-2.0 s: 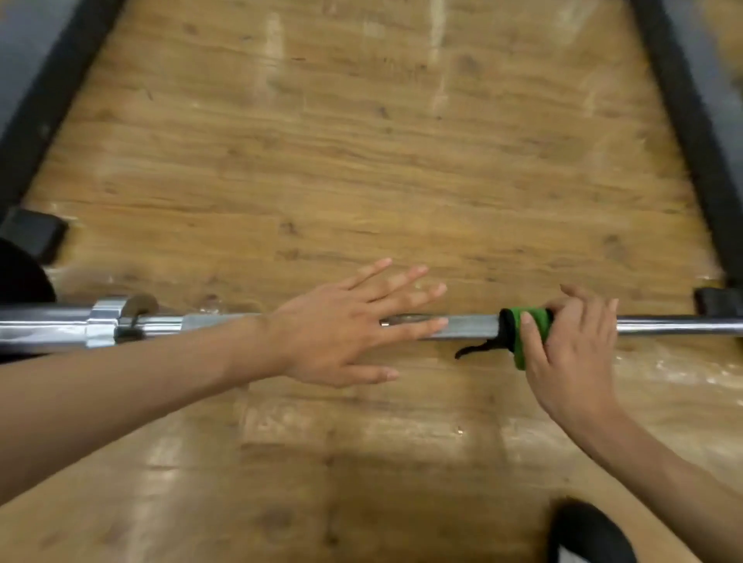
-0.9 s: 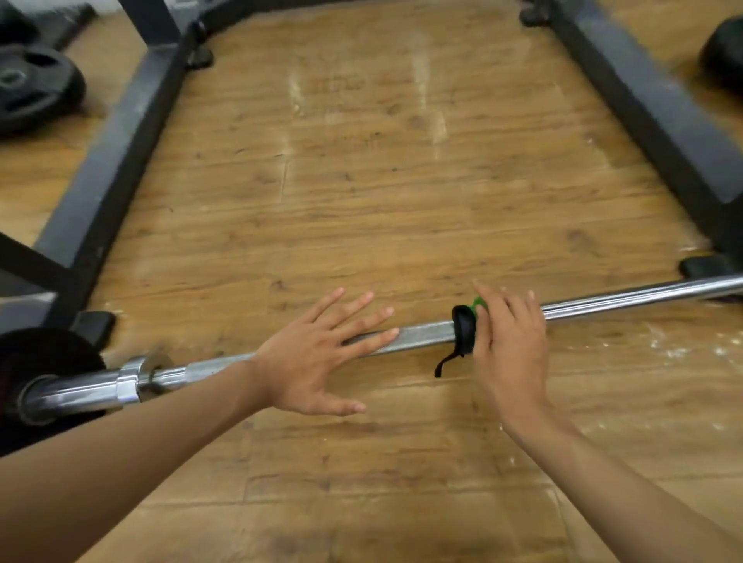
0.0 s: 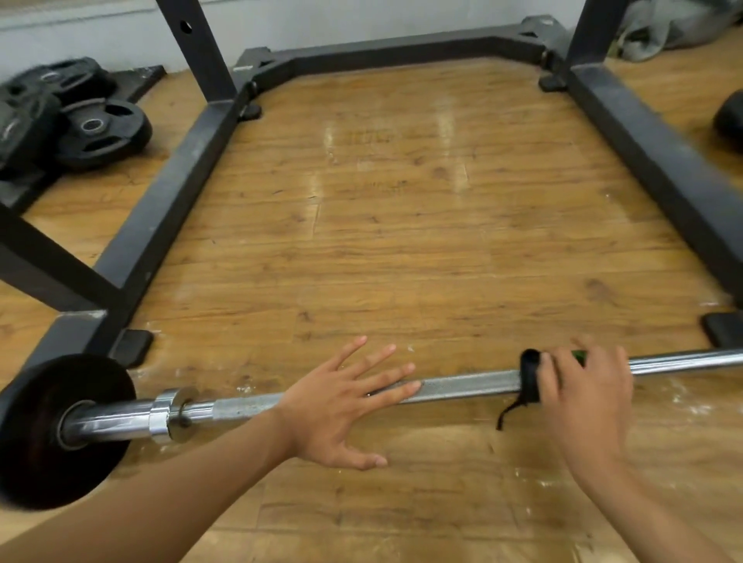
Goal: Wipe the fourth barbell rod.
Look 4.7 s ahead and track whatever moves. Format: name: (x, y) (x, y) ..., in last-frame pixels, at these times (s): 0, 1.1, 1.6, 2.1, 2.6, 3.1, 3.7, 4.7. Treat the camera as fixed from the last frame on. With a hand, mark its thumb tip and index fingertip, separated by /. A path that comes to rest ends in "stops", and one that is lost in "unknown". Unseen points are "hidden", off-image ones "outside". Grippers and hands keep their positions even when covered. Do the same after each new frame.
chrome barbell with black weight plate: (441, 388) (443, 395) (438, 407) (453, 447) (422, 492) (417, 530) (390, 507) (342, 406)
green cloth with black trim: (546, 373) (515, 379) (531, 392) (523, 430) (491, 472) (476, 508) (430, 493) (369, 393)
left hand: (386, 453)/(413, 375) (386, 465)/(414, 381) (390, 482)/(407, 381) (395, 551)/(413, 432) (347, 562)/(381, 460) outside/(378, 484) (356, 533)/(381, 456) (359, 431)/(334, 364)
right hand: (557, 360)/(558, 370) (516, 368)/(515, 360) (526, 388)/(526, 371) (525, 422)/(520, 407) (493, 462)/(486, 444) (484, 507)/(478, 482) (427, 499)/(423, 467) (368, 395)/(367, 378)

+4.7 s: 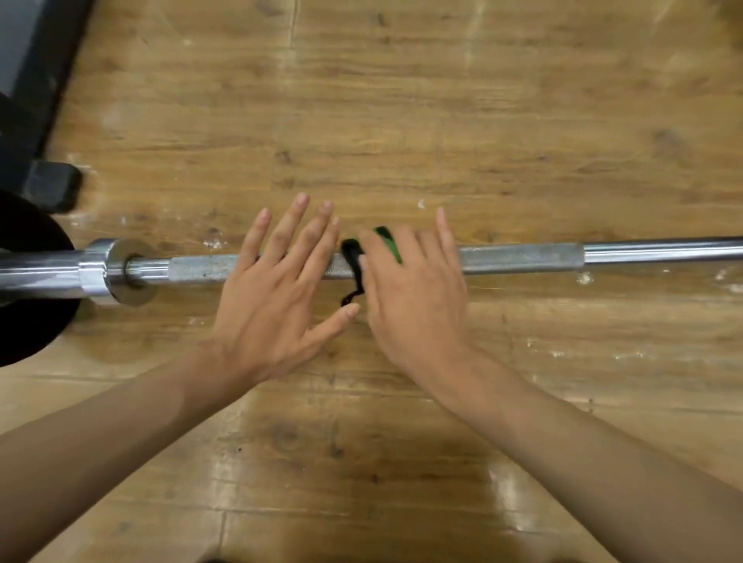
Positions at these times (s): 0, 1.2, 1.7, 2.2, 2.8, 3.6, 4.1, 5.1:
chrome barbell with black weight plate: (339, 266) (374, 303) (338, 393) (386, 480) (408, 522) (382, 376) (361, 302) (379, 186)
green cloth with black trim: (374, 252) (433, 286) (381, 368) (533, 456) (496, 497) (451, 365) (407, 293) (416, 177)
left hand: (360, 295)/(328, 214) (370, 376)/(333, 266) (297, 483)/(321, 360) outside/(345, 469) outside/(357, 506) (320, 421)/(344, 330) (336, 355)/(339, 263) (367, 220)/(338, 154)
right hand: (373, 254)/(370, 234) (418, 288)/(420, 273) (367, 377)/(378, 361) (518, 462)/(515, 436) (481, 502)/(480, 462) (445, 376)/(442, 326) (412, 303)/(407, 255) (407, 185)/(407, 156)

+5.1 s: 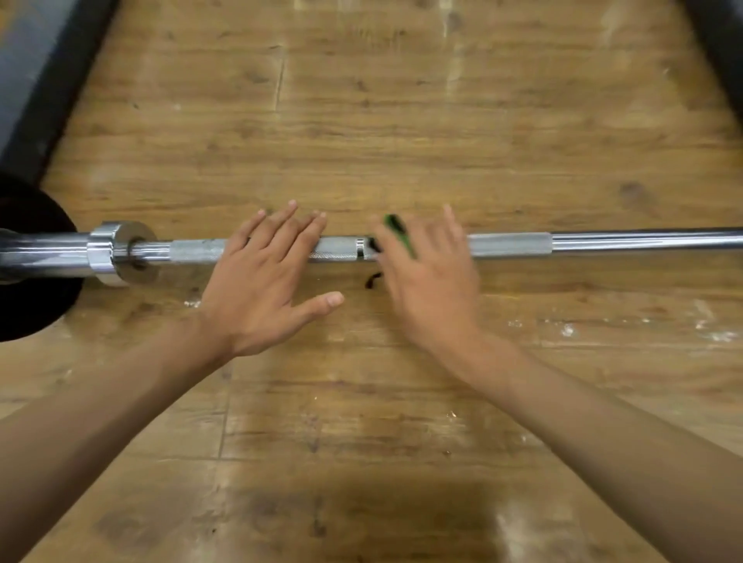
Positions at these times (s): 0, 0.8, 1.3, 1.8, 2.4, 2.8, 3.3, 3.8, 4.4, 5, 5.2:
chrome barbell with black weight plate: (358, 248) (361, 216) (359, 246) (325, 337) (359, 470) (394, 550) outside (383, 544) (298, 504) (290, 482) (225, 477)
green cloth with black trim: (394, 238) (475, 216) (411, 242) (356, 323) (407, 448) (479, 523) (585, 555) (547, 517) (354, 498) (395, 480) (313, 465)
left hand: (345, 286)/(318, 218) (341, 240)/(319, 196) (350, 282)/(317, 230) (343, 414)/(317, 325) (284, 525)/(319, 420) outside/(318, 500) outside/(318, 516) outside/(313, 479) (264, 536)/(269, 428) (121, 481)/(123, 385) (89, 474)/(82, 377)
right hand: (386, 246)/(384, 218) (472, 215)/(470, 187) (406, 250)/(398, 223) (350, 338)/(342, 307) (403, 462)/(397, 430) (472, 534)/(470, 513) (565, 544)/(570, 534) (526, 527)/(524, 494) (359, 521)/(344, 454) (405, 501)/(373, 431) (304, 481)/(290, 420)

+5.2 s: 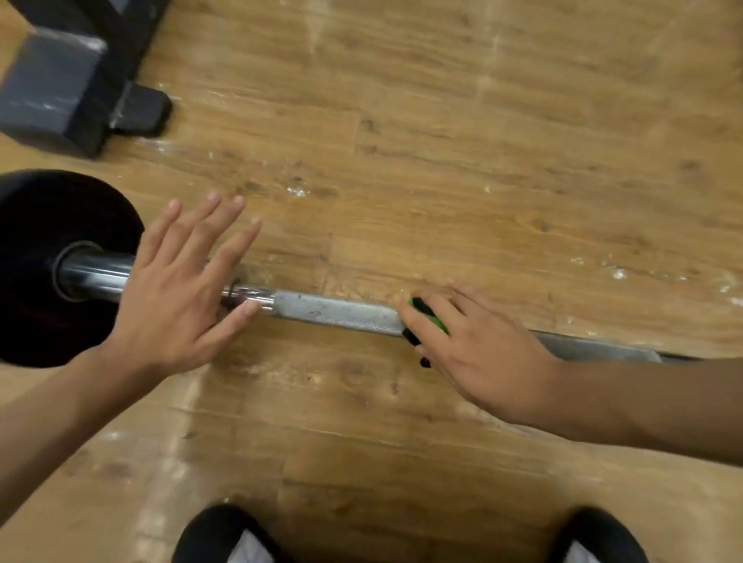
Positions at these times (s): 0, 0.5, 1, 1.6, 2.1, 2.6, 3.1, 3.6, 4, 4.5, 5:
chrome barbell with black weight plate: (360, 316) (341, 311) (343, 274) (337, 236) (349, 218) (363, 201) (374, 205) (375, 229) (315, 266) (300, 321) (311, 375)
green cloth with black trim: (426, 323) (435, 329) (434, 276) (382, 240) (383, 212) (432, 205) (469, 216) (448, 234) (344, 267) (326, 326) (399, 398)
left hand: (263, 287)/(250, 211) (263, 280)/(249, 230) (281, 239)/(262, 206) (307, 211)/(287, 168) (330, 192)/(293, 144) (334, 166)/(301, 130) (331, 174)/(295, 144) (321, 202)/(295, 156) (295, 281)/(289, 212) (278, 319)/(273, 262) (239, 375)/(249, 305)
right hand: (420, 332)/(406, 288) (447, 326)/(454, 295) (436, 265)/(435, 257) (379, 219)/(385, 227) (388, 205)/(386, 209) (441, 195)/(435, 209) (480, 209)/(472, 224) (444, 242)/(440, 221) (343, 279)/(336, 236) (324, 331)/(316, 277) (389, 404)/(391, 357)

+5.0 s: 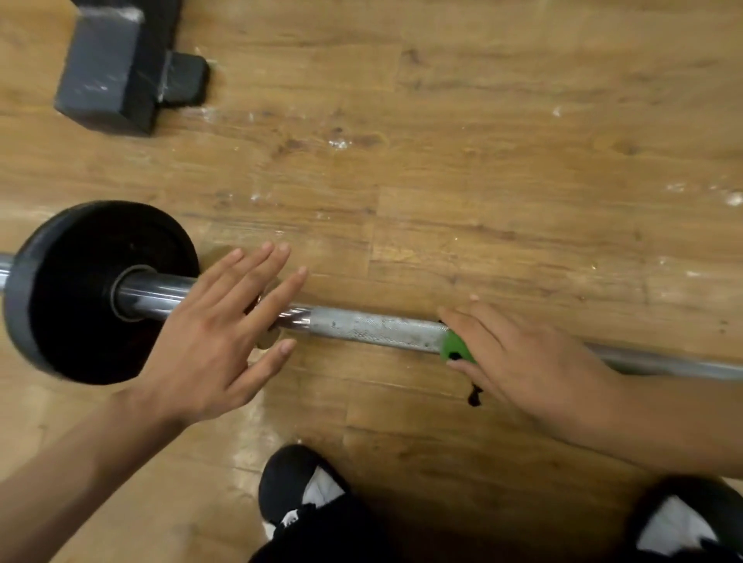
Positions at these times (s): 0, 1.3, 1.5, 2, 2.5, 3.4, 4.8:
chrome barbell with black weight plate: (366, 327) (358, 223) (366, 200) (376, 140) (377, 89) (356, 125) (309, 298)
green cloth with black trim: (459, 349) (329, 214) (489, 216) (492, 155) (473, 114) (380, 130) (329, 311)
left hand: (298, 329)/(301, 261) (314, 203)/(311, 127) (315, 179)/(294, 100) (332, 152)/(307, 95) (318, 84)/(317, 33) (313, 164)/(299, 101) (291, 297)/(282, 246)
right hand: (448, 355)/(448, 309) (333, 208)/(359, 186) (484, 204)/(508, 186) (481, 146)/(499, 130) (468, 107)/(482, 79) (370, 121)/(400, 123) (334, 316)/(342, 291)

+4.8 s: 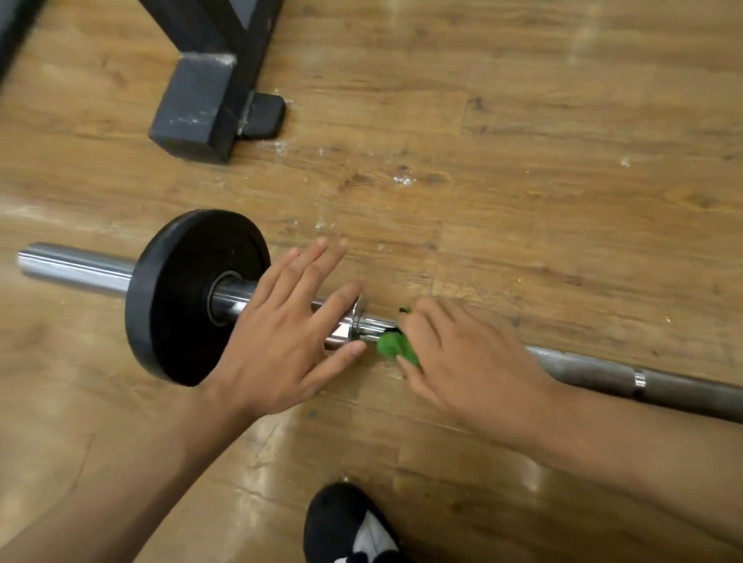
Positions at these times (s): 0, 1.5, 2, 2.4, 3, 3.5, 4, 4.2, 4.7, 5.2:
chrome barbell with black weight plate: (377, 331) (366, 198) (384, 145) (398, 99) (394, 125) (376, 223) (404, 320) (409, 344) (421, 397) (410, 370)
green cloth with black trim: (398, 345) (434, 224) (405, 159) (426, 115) (422, 139) (403, 230) (380, 314) (374, 349) (373, 400) (423, 377)
left hand: (362, 329)/(351, 277) (264, 179)/(215, 104) (387, 109)/(377, 80) (410, 69)/(396, 36) (401, 98)/(394, 57) (363, 233)/(366, 178) (365, 296)/(361, 243) (361, 322)/(355, 263) (357, 391)/(353, 323) (364, 348)/(351, 282)
right hand: (403, 351)/(411, 325) (436, 219)/(445, 180) (414, 132)/(431, 115) (429, 85)/(436, 108) (429, 106)/(438, 135) (416, 244)/(413, 234) (390, 281)/(408, 275) (402, 352)/(392, 321) (384, 341)/(385, 366) (438, 354)/(446, 363)

